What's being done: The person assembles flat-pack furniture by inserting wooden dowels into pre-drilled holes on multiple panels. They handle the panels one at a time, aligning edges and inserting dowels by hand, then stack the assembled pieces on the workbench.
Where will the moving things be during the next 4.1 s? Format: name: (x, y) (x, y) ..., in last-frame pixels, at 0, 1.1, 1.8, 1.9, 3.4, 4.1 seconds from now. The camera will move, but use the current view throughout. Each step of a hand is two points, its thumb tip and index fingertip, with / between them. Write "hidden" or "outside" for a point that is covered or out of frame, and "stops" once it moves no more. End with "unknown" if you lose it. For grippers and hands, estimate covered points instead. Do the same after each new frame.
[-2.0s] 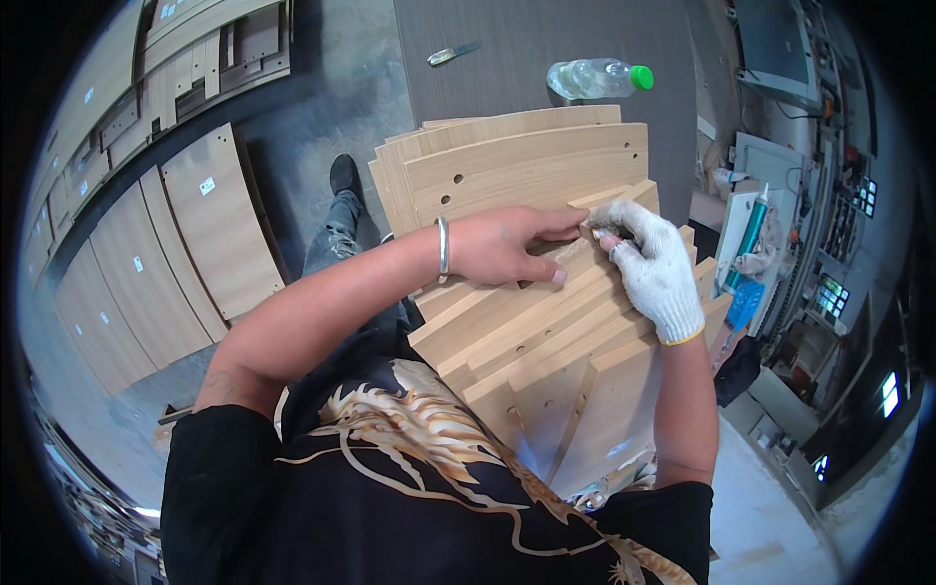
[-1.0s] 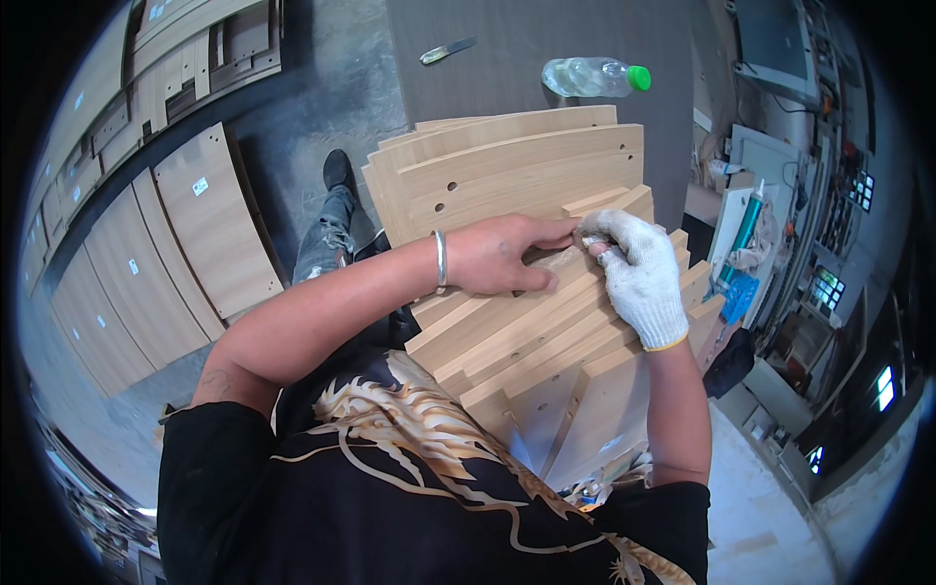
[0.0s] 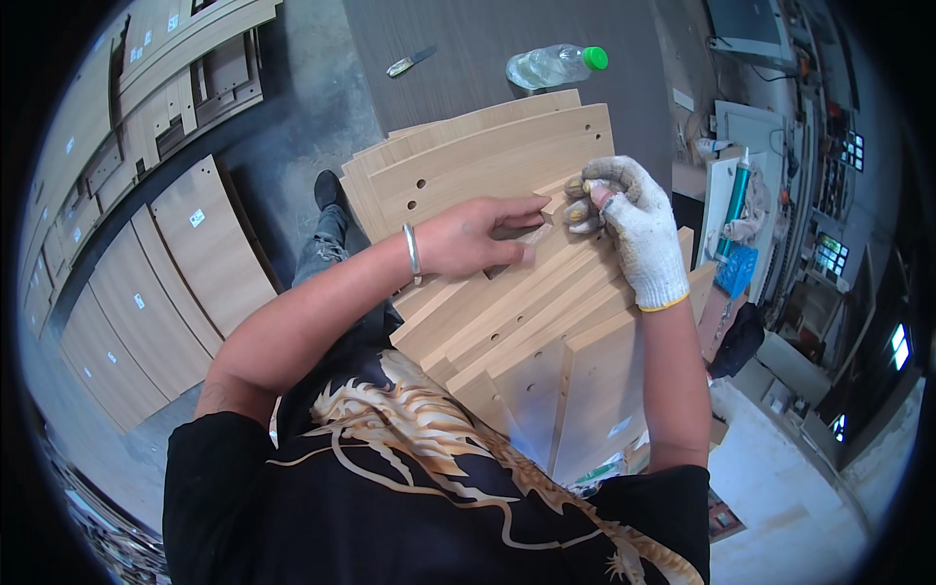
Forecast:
small metal blade: (591, 186) (555, 215) (557, 224) (557, 224) hidden (562, 219)
left hand: (527, 254)/(546, 197) (548, 231)/(539, 221) stops
right hand: (594, 189)/(586, 174) (565, 214)/(563, 204) (565, 227)/(562, 218) (565, 227)/(562, 218) (583, 219)/(573, 203) (572, 226)/(567, 207)

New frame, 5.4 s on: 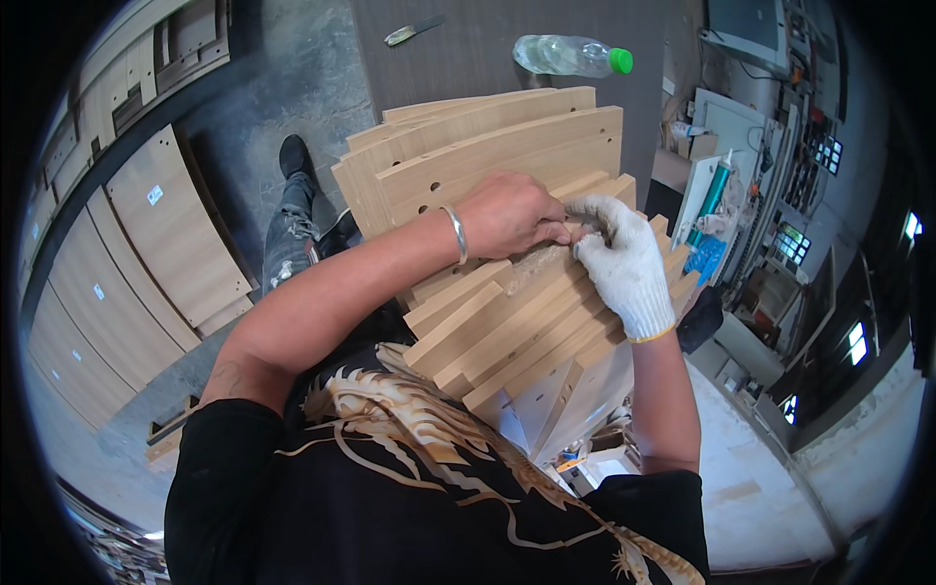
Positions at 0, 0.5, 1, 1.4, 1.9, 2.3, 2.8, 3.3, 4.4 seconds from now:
small metal blade: (573, 224) (592, 231) (612, 238) (629, 245) (645, 233) (593, 250) (475, 192) (402, 168) (421, 142)
left hand: (564, 240)/(548, 229) (553, 231)/(537, 222) (546, 208)/(514, 215) (548, 193)/(517, 208) (347, 125)/(366, 102) (364, 228)/(361, 209) (379, 182)/(367, 152) (385, 171)/(398, 161) (400, 188)/(403, 169)
right hand: (582, 232)/(575, 205) (626, 229)/(623, 203) (629, 258)/(622, 227) (630, 254)/(628, 216) (640, 236)/(636, 211) (590, 259)/(581, 234) (481, 198)/(474, 174) (410, 171)/(401, 151) (432, 144)/(422, 134)

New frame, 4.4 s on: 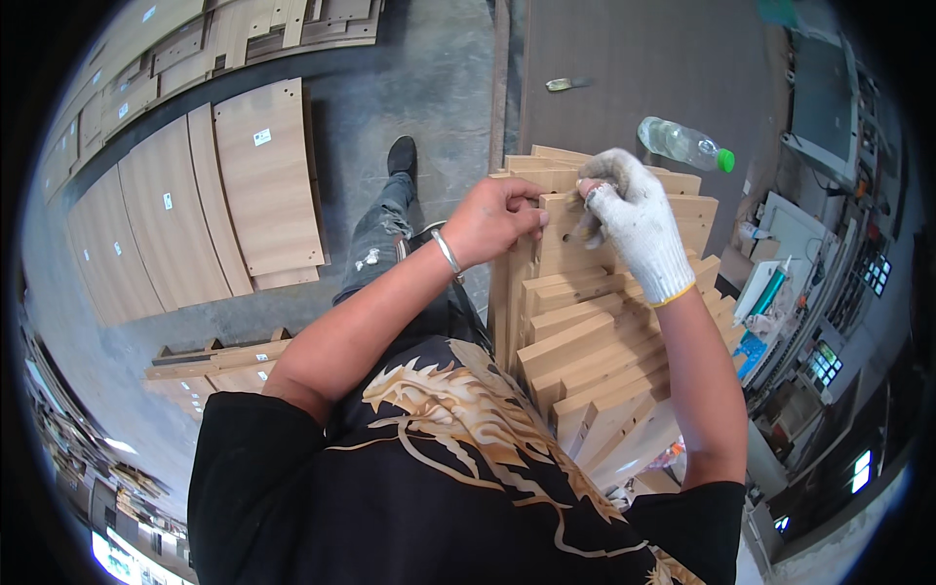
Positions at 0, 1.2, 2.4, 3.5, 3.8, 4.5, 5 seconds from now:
small metal blade: (582, 183) (563, 190) hidden hidden hidden hidden hidden
left hand: (545, 214)/(545, 200) (542, 223)/(544, 227) (475, 257)/(476, 270) (477, 300)/(495, 286) (474, 301)/(482, 292) (517, 352)/(531, 338) (538, 347)/(542, 330)
right hand: (592, 188)/(584, 177) (575, 199)/(557, 182) (642, 462)/(643, 435) (599, 480)/(607, 460) (597, 477)/(608, 456) (594, 457)/(599, 441) (637, 434)/(649, 413)

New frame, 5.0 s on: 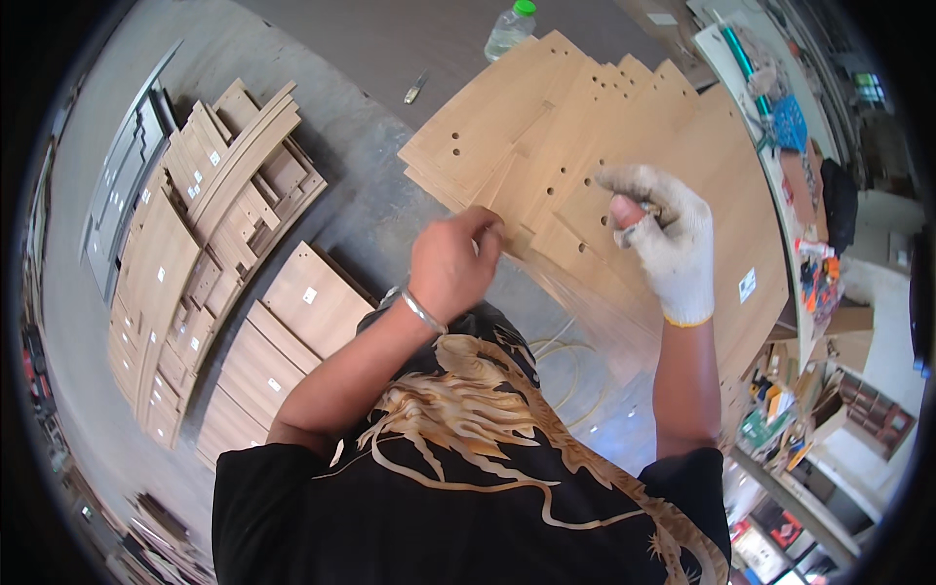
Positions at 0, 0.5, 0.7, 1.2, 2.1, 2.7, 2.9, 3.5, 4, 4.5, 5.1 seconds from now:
small metal blade: hidden hidden hidden (535, 186) (535, 197) (537, 193) (535, 200) (548, 220) hidden hidden hidden
left hand: (492, 230)/(493, 219) (545, 276)/(539, 224) (550, 276)/(534, 223) (528, 264)/(509, 225) (538, 241)/(517, 211) stops
right hand: (616, 203)/(605, 178) (593, 149)/(573, 133) (540, 179)/(525, 170) (541, 189)/(535, 187) (542, 193)/(537, 187) (548, 186)/(539, 187) (547, 195)/(538, 190) (560, 214)/(544, 213) (565, 231)/(557, 228) (571, 226)/(560, 226) (570, 222)/(560, 222)

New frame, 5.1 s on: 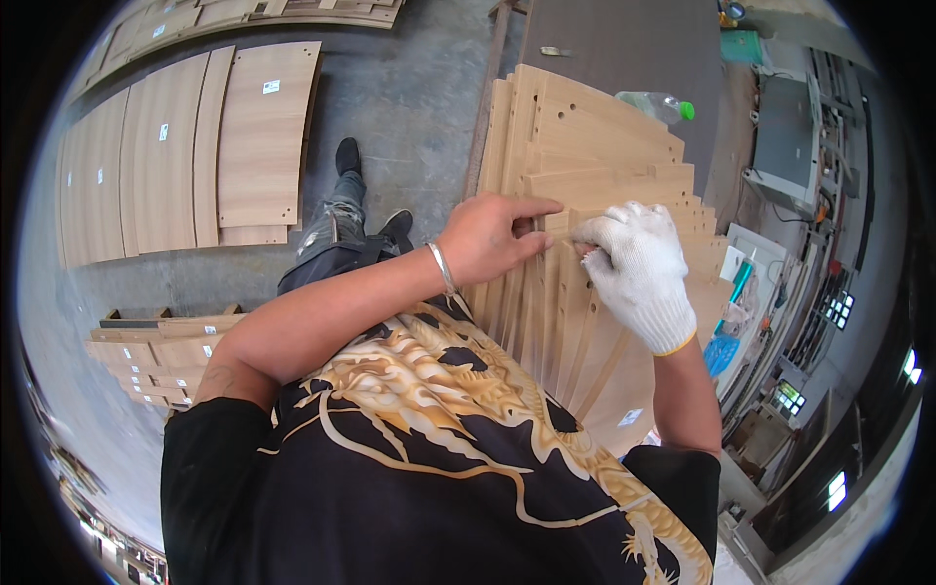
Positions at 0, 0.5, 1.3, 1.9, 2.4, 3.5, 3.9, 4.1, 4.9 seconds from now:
left hand: (541, 241)/(552, 209) (542, 240)/(553, 208) (548, 240)/(533, 247) (530, 162)/(518, 180) (513, 245)/(495, 255) (526, 254)/(495, 244) (492, 182)/(482, 188) (517, 179)/(500, 184) (333, 144)/(329, 155)
right hand: (595, 252)/(588, 244) (579, 252)/(579, 244) (643, 331)/(646, 327) (648, 362)/(646, 350) (669, 349)/(656, 339) (691, 306)/(674, 305) (608, 221)/(596, 228) (549, 184)/(546, 192) (484, 110)/(464, 119)

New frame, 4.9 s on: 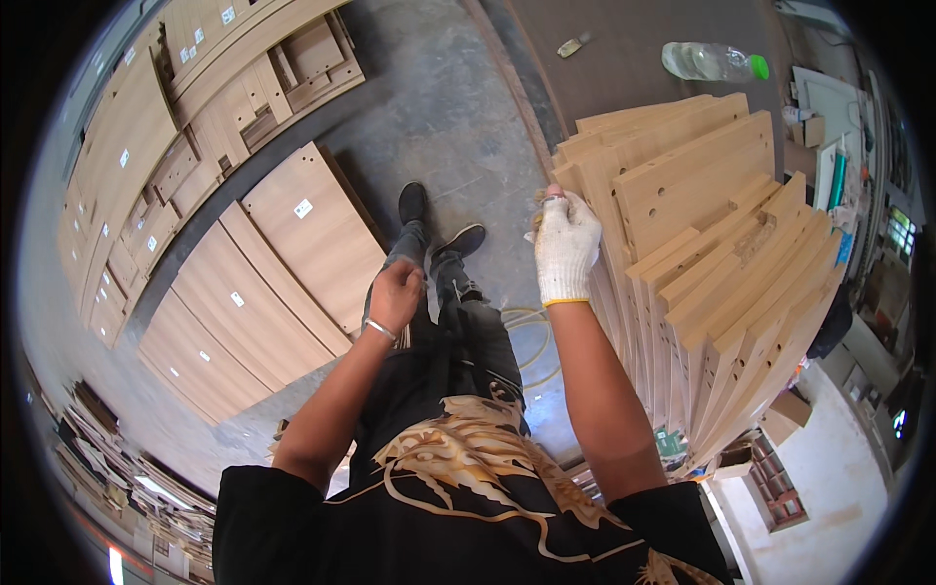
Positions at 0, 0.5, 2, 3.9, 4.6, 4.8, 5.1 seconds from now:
small metal blade: hidden hidden (518, 161) (479, 181) (530, 199) (533, 200) hidden
left hand: (420, 270)/(422, 277) (451, 255)/(451, 263) (733, 166)/(758, 176) (735, 193)/(759, 186) stops
right hand: (555, 186)/(539, 203) (546, 196)/(529, 205) (505, 167)/(526, 177) (477, 179)/(486, 174) (528, 192)/(520, 186) (534, 189)/(521, 188) (539, 181)/(523, 187)

